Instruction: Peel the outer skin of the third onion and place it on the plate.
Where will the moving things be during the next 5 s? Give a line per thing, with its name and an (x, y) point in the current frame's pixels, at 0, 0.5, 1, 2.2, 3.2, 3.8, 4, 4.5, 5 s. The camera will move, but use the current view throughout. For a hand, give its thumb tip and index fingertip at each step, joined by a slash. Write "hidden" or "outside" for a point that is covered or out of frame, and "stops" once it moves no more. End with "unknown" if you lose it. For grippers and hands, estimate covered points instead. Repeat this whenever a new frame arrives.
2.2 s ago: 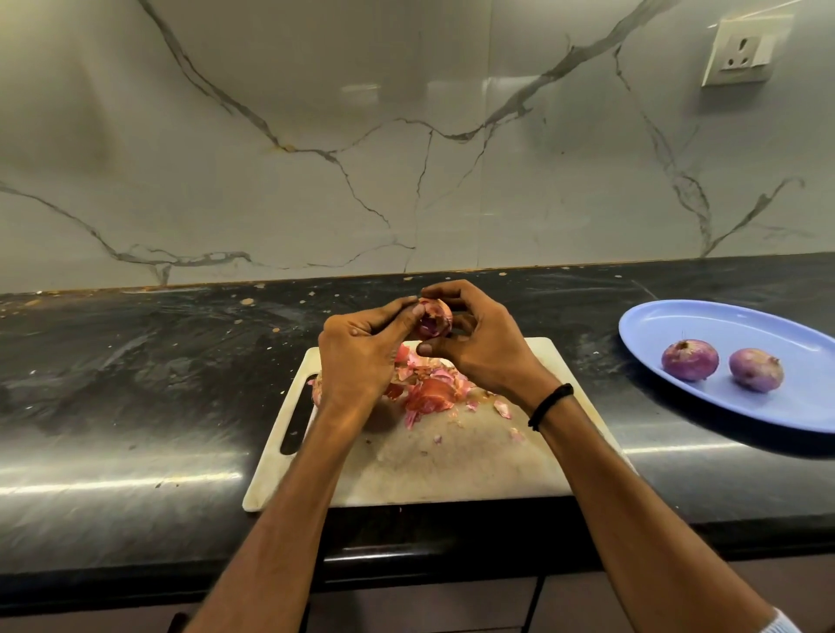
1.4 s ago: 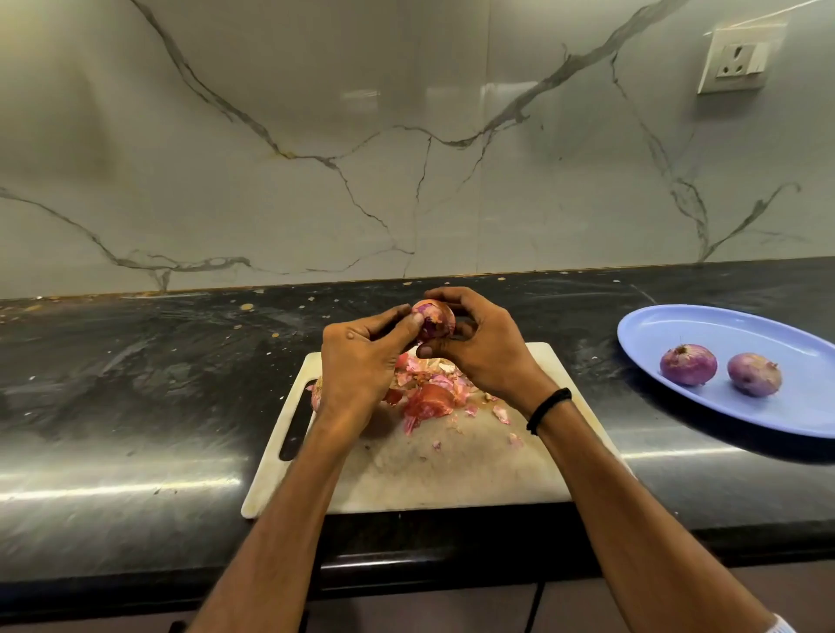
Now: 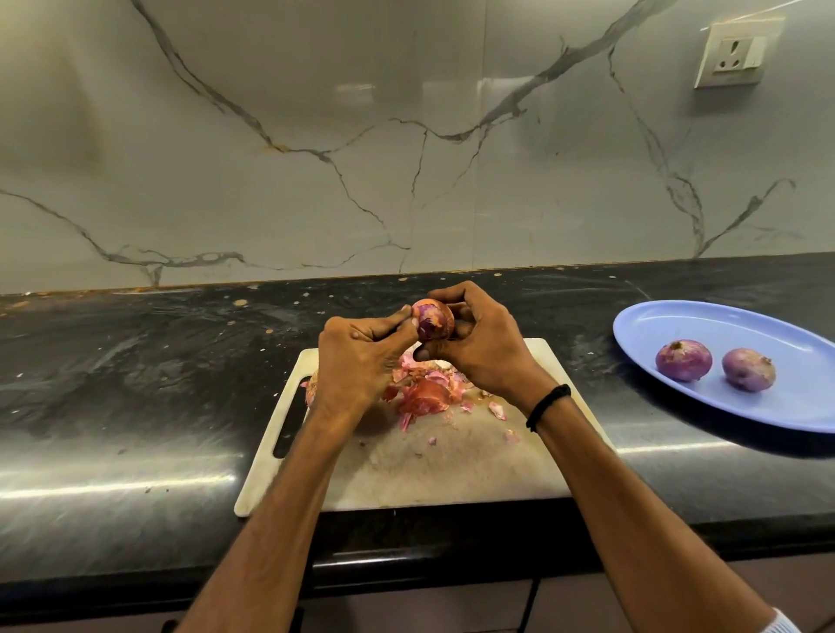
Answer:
small red onion: (432, 318) (430, 326) (431, 319) (421, 312) (430, 305) stops
left hand: (413, 323)/(404, 308) (420, 331)/(405, 313) (412, 313)/(400, 296) (379, 307)/(379, 304) (391, 313)/(381, 291) (410, 316)/(401, 296) (410, 317)/(401, 297) (412, 312)/(399, 289) (410, 318)/(399, 297)
right hand: (412, 352)/(432, 298) (412, 359)/(427, 305) (409, 351)/(430, 299) (412, 341)/(420, 288) (423, 324)/(430, 288) (430, 322)/(431, 289) (429, 324)/(430, 291) (436, 312)/(432, 288) (434, 313)/(430, 295)

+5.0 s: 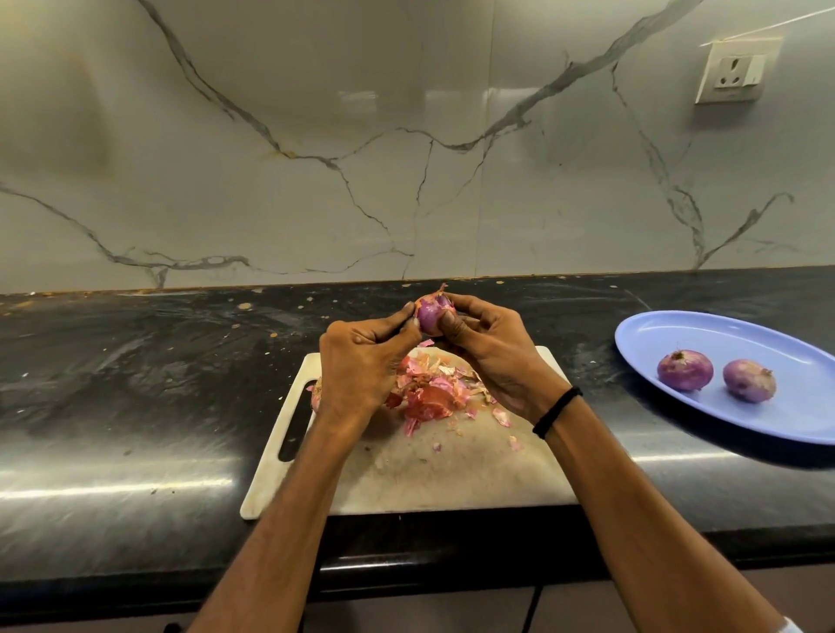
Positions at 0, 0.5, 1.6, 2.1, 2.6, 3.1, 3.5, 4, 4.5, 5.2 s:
left hand: (417, 324)/(406, 303) (409, 312)/(398, 291) (404, 304)/(395, 286) (412, 318)/(403, 302) (404, 307)/(392, 292) (409, 314)/(400, 297) (393, 308)/(391, 299) (419, 319)/(410, 298) (417, 322)/(401, 300) (417, 319)/(411, 302)
right hand: (440, 320)/(435, 302) (444, 315)/(434, 299) (443, 317)/(433, 299) (444, 321)/(433, 296) (449, 311)/(428, 293) (454, 309)/(430, 297) (449, 310)/(418, 302) (463, 298)/(435, 292) (458, 302)/(427, 311) (468, 286)/(429, 302)

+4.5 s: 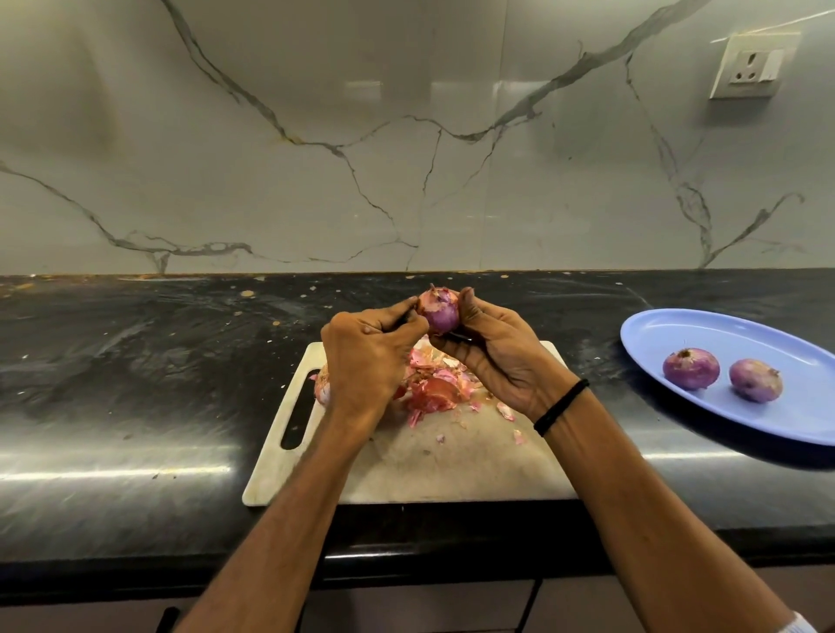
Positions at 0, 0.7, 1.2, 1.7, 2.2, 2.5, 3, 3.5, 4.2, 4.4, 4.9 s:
left hand: (424, 312)/(408, 290) (424, 309)/(418, 292) (427, 315)/(415, 293) (402, 296)/(401, 297) (435, 309)/(425, 283) (432, 312)/(419, 285) (409, 307)/(408, 295) (427, 311)/(414, 293) (420, 309)/(402, 284) (425, 302)/(409, 283) (426, 309)/(415, 281)
right hand: (466, 293)/(433, 302) (477, 277)/(436, 292) (461, 289)/(431, 298) (457, 293)/(427, 308) (470, 281)/(441, 297) (465, 286)/(439, 303) (460, 284)/(440, 297) (465, 292)/(444, 293) (457, 300)/(435, 291) (459, 298)/(438, 287) (459, 300)/(440, 286)

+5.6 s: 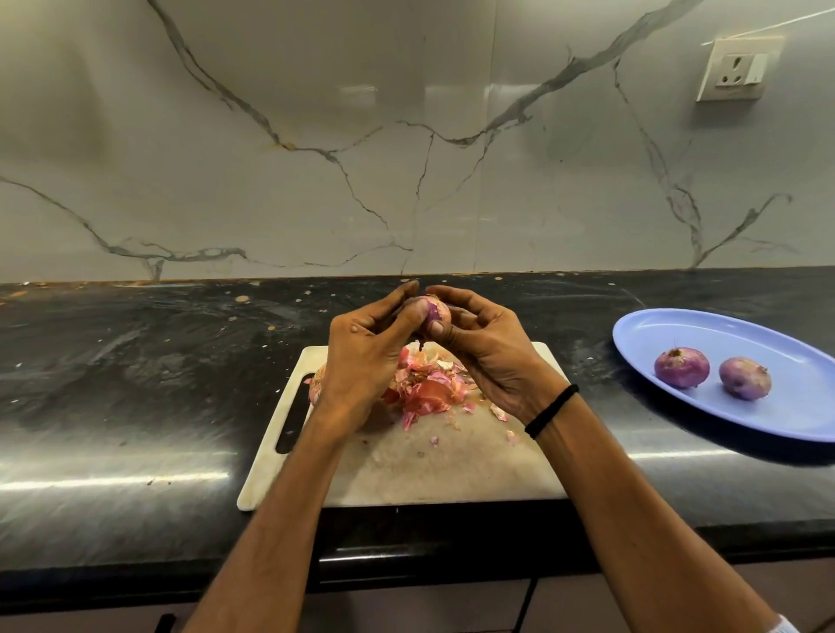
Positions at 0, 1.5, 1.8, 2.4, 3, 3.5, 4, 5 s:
left hand: (421, 309)/(415, 283) (425, 311)/(410, 283) (438, 309)/(425, 291) (426, 317)/(412, 295) (427, 320)/(419, 309) (422, 314)/(407, 296) (425, 315)/(414, 300) (414, 310)/(401, 294)
right hand: (433, 329)/(428, 295) (455, 293)/(431, 290) (456, 295)/(437, 283) (452, 299)/(437, 287) (452, 302)/(436, 291) stops

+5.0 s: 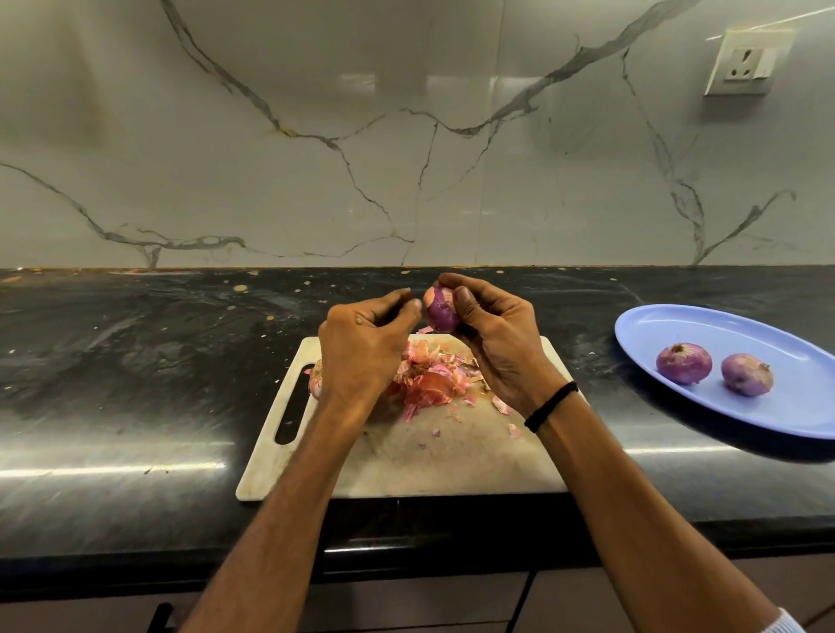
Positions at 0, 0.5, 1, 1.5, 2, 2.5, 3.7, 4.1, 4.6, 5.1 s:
small red onion: (441, 308) (441, 311) (437, 316) (439, 312) (439, 310) (426, 307) (419, 278) (418, 276) (415, 276) (429, 269)
left hand: (417, 301)/(404, 285) (429, 308)/(419, 298) (426, 313)/(411, 298) (428, 302)/(419, 289) (400, 298)/(392, 292) (412, 299)/(405, 286) (415, 277)/(402, 257) (416, 279)/(407, 261) (418, 280)/(409, 275) (379, 278)/(375, 273)
right hand: (461, 295)/(445, 282) (454, 301)/(441, 284) (451, 305)/(438, 290) (454, 301)/(441, 287) (456, 302)/(443, 280) (439, 299)/(432, 283) (424, 278)/(421, 256) (420, 281)/(423, 256) (422, 281)/(421, 255) (441, 267)/(429, 250)

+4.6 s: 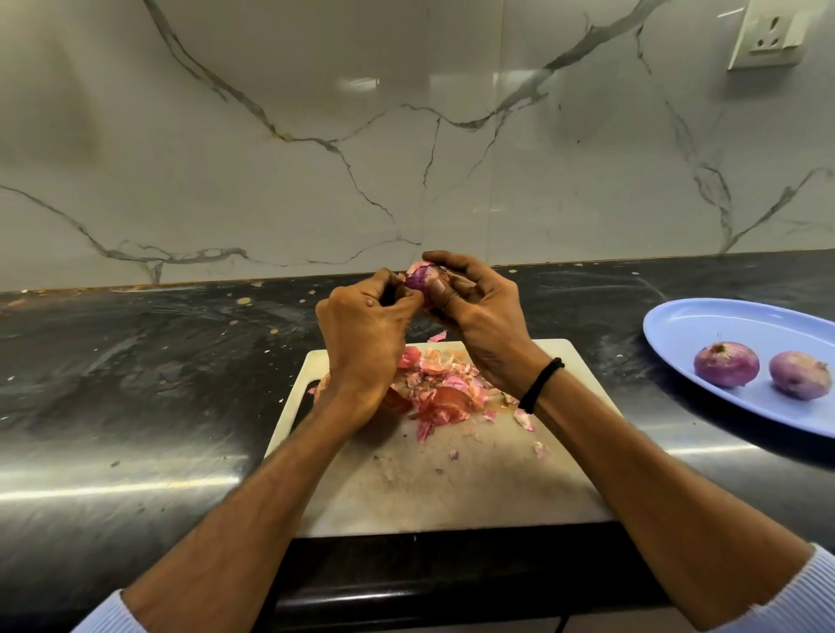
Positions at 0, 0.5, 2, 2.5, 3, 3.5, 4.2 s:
small red onion: (423, 282) (439, 274) (425, 294) (440, 285) (435, 284) (439, 283) (432, 290)
left hand: (427, 287)/(417, 282) (384, 287)/(380, 281) (401, 282)/(397, 276) (414, 279)/(406, 261) (376, 290)/(372, 278) (423, 283)/(414, 270) (418, 289)/(413, 277)
right hand: (431, 287)/(429, 259) (451, 271)/(437, 253) (438, 283)/(425, 271) (458, 276)/(437, 262) (455, 276)/(434, 263) (458, 272)/(436, 258) (450, 280)/(430, 266)

